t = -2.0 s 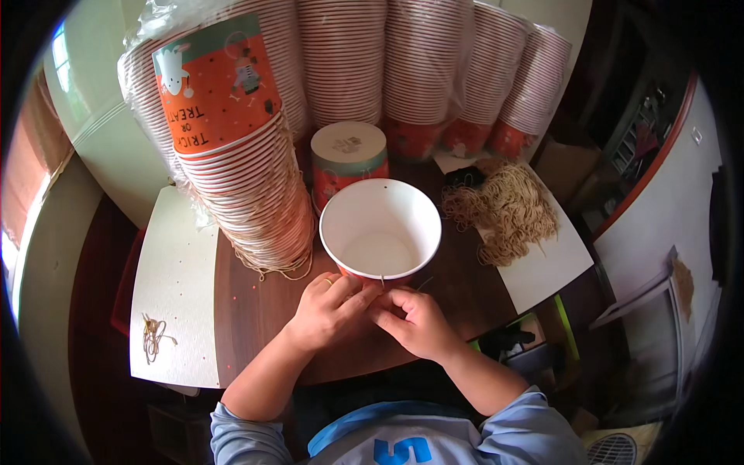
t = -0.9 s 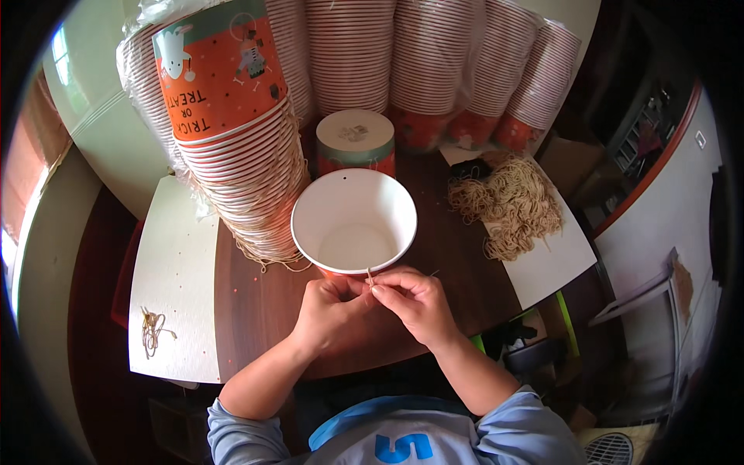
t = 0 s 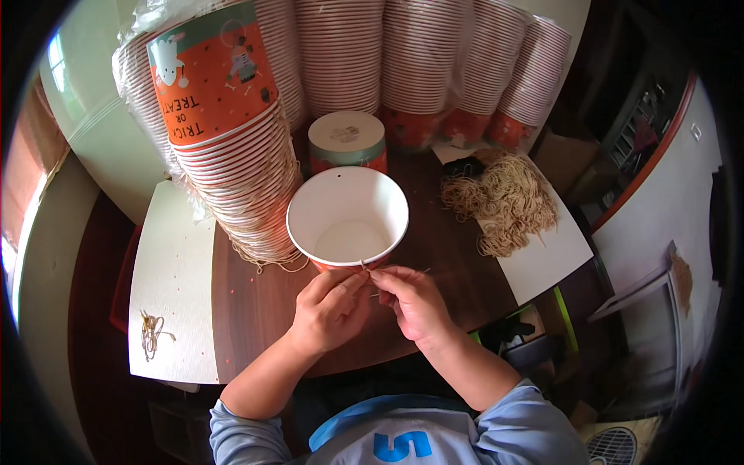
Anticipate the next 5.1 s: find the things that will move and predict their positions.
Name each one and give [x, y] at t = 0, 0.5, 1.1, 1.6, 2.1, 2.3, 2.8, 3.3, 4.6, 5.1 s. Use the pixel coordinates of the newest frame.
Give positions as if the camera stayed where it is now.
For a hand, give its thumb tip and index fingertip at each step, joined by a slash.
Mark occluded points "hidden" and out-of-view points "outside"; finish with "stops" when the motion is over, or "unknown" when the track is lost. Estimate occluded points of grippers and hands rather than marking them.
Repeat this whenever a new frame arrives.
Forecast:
orange Halloween paper bucket: [348, 221] [343, 225] [347, 223] [347, 223] [343, 226] [346, 229] [343, 229] [388, 223] stops
piece of tan twine: [366, 271] [368, 276] [368, 274] [369, 274] [370, 281] [378, 296] [378, 296] [357, 287] [383, 310] [374, 298]
left hand: [362, 288]/[365, 275] [366, 293]/[367, 283] [358, 283]/[358, 278] [355, 286]/[358, 283] [370, 308]/[376, 308] [367, 334]/[374, 332] [370, 341]/[379, 341] [300, 327]/[317, 323] [363, 317]/[377, 275] [360, 298]/[371, 301]
right hand: [377, 274]/[371, 273] [377, 273]/[369, 271] [378, 268]/[381, 265] [387, 260]/[394, 256] [384, 287]/[371, 279] [392, 275]/[387, 271] [390, 265]/[386, 262] [454, 239]/[449, 220] [368, 329]/[371, 288] [382, 301]/[381, 295]

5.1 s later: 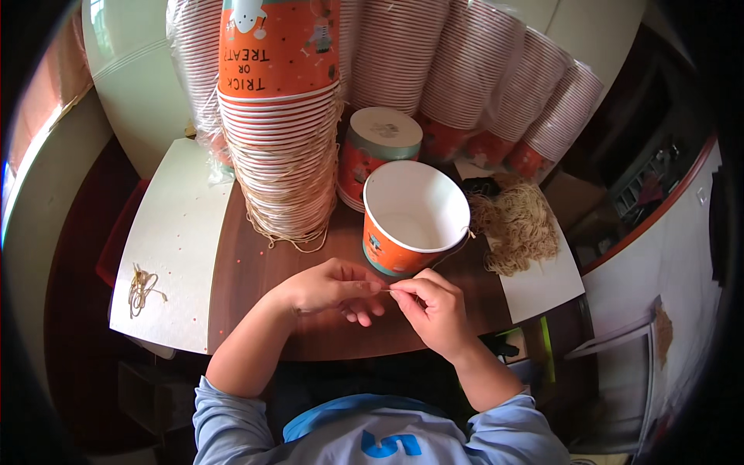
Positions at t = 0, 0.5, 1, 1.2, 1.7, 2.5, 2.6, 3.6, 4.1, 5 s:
orange Halloween paper bucket: [414, 217] [414, 217] [414, 217] [414, 217] [404, 222] [403, 223] [403, 222] [404, 232] [411, 226] [407, 236]
piece of tan twine: [389, 289] [392, 297] [440, 262] [445, 256] [449, 263] [448, 259] [448, 259] [394, 264] [389, 280] [377, 272]
left hand: [377, 287]/[384, 292] [378, 290]/[380, 303] [379, 298]/[380, 307] [378, 295]/[380, 301] [361, 178]/[367, 176] [360, 182]/[365, 180] [360, 182]/[365, 180] [351, 288]/[353, 289] [384, 282]/[386, 268] [368, 281]/[371, 281]
right hand: [397, 294]/[398, 287] [394, 298]/[392, 289] [393, 301]/[398, 298] [401, 299]/[405, 295] [385, 183]/[385, 185] [382, 181]/[383, 179] [382, 180]/[383, 179] [413, 287]/[416, 262] [400, 280]/[405, 272] [388, 284]/[391, 274]

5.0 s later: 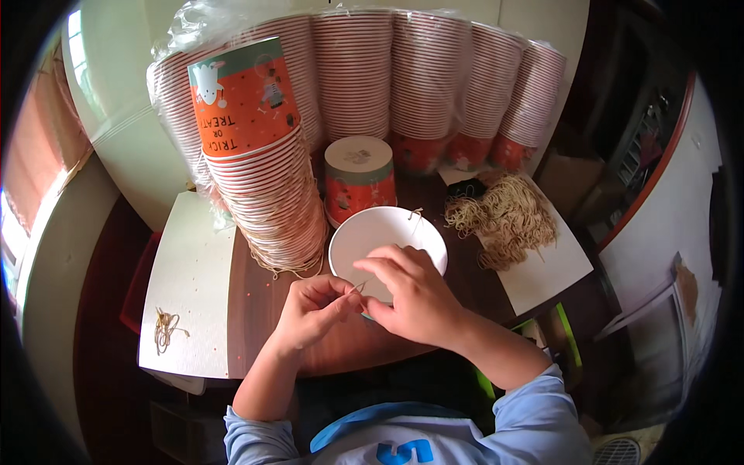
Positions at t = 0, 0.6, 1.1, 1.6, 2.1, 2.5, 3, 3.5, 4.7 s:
orange Halloween paper bucket: [384, 251] [384, 263] [387, 261] [388, 263] [389, 267] [350, 255] [325, 257] [315, 260] [314, 261]
piece of tan twine: [358, 287] [361, 291] [361, 291] [362, 293] [379, 302] [346, 306] [333, 272] [312, 277] [319, 272]
left hand: [352, 295]/[357, 295] [342, 292]/[347, 296] [344, 290]/[352, 294] [346, 292]/[352, 296] [343, 320]/[344, 314] [346, 314]/[340, 310] [330, 319]/[323, 318] [333, 320]/[330, 314] [333, 324]/[333, 324]
right hand: [370, 295]/[370, 286] [381, 290]/[380, 283] [380, 302]/[384, 297] [382, 299]/[378, 293] [377, 334]/[375, 323] [375, 318]/[372, 308] [348, 315]/[339, 309] [348, 308]/[338, 308] [349, 303]/[338, 305]

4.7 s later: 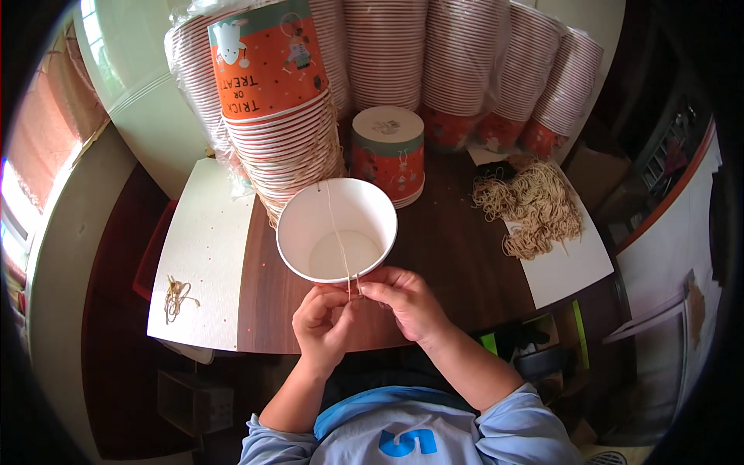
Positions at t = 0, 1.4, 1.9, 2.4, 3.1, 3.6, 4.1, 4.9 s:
orange Halloween paper bucket: [336, 232] [360, 229] [358, 226] [370, 226] outside [275, 54] [266, 58] [266, 58]
orange Halloween paper bucket: [388, 152] [388, 152] [388, 152] [388, 152] [388, 152] [388, 152] [379, 143] [412, 153]
short stack of orange paper buckets: hidden hidden hidden hidden hidden hidden [387, 202] [389, 217]
piece of tan twine: [341, 244] [336, 252] [329, 261] [354, 253] hidden hidden hidden hidden
left hand: [351, 301]/[350, 301] [328, 326]/[327, 328] [313, 318]/[315, 324] [281, 283]/[316, 266] [185, 37]/[149, 20] [257, 90]/[219, 65] [339, 298]/[324, 266] [343, 303]/[337, 280]
right hand: [369, 280]/[358, 281] [377, 286]/[370, 283] [387, 249]/[389, 225] [428, 199]/[417, 181] outside [301, 65]/[319, 52] [412, 160]/[418, 135] [443, 196]/[447, 183]

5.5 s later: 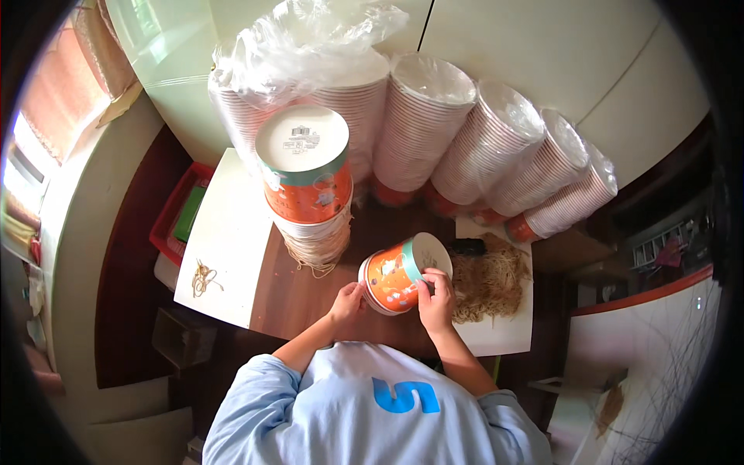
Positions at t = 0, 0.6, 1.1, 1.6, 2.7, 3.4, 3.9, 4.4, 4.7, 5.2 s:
orange Halloween paper bucket: [407, 273] [432, 301] [362, 310] [367, 309] stops
short stack of orange paper buckets: [366, 291] [400, 237] stops
piece of tan twine: hidden hidden hidden [443, 285] [410, 305] [410, 302] [387, 321] [367, 326] [367, 329] [367, 336]
left hand: [363, 280]/[369, 290] [364, 254]/[365, 253] [328, 301]/[334, 283] [336, 306]/[334, 287] [407, 313]/[416, 301] [357, 308]/[363, 312] [361, 323]/[365, 327] [354, 326]/[360, 327] [354, 323]/[357, 327] [359, 332]/[363, 335]
right hand: [419, 280]/[427, 276] [475, 298]/[465, 287] [420, 309]/[420, 308] [443, 283]/[447, 287] [415, 304]/[415, 306] [446, 298]/[443, 301] [395, 337]/[401, 305] [369, 328]/[369, 324] [375, 330]/[374, 326] [370, 337]/[368, 333]

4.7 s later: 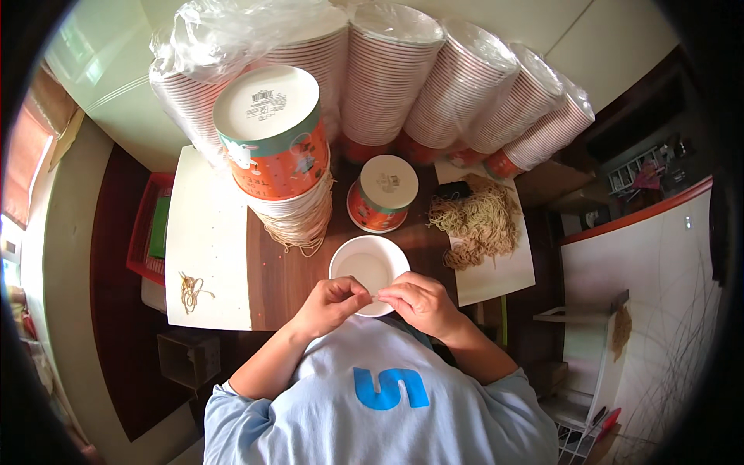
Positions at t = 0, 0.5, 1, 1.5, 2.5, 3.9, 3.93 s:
piece of tan twine: [374, 298] [376, 305] [411, 309] stops
small black object: [453, 191] [453, 191] [453, 191] [453, 191] [454, 188] [441, 172] [441, 172]
left hand: [363, 295]/[367, 298] [370, 303]/[375, 305] [272, 404]/[273, 407] [272, 421]/[276, 424] [292, 354]/[287, 363] [320, 365]/[314, 365] [322, 362]/[314, 361]
right hand: [387, 298]/[387, 293] [384, 306]/[382, 303] [415, 353]/[418, 353] [416, 370]/[415, 365] [440, 197]/[448, 195] [399, 355]/[401, 348] [399, 355]/[402, 347]

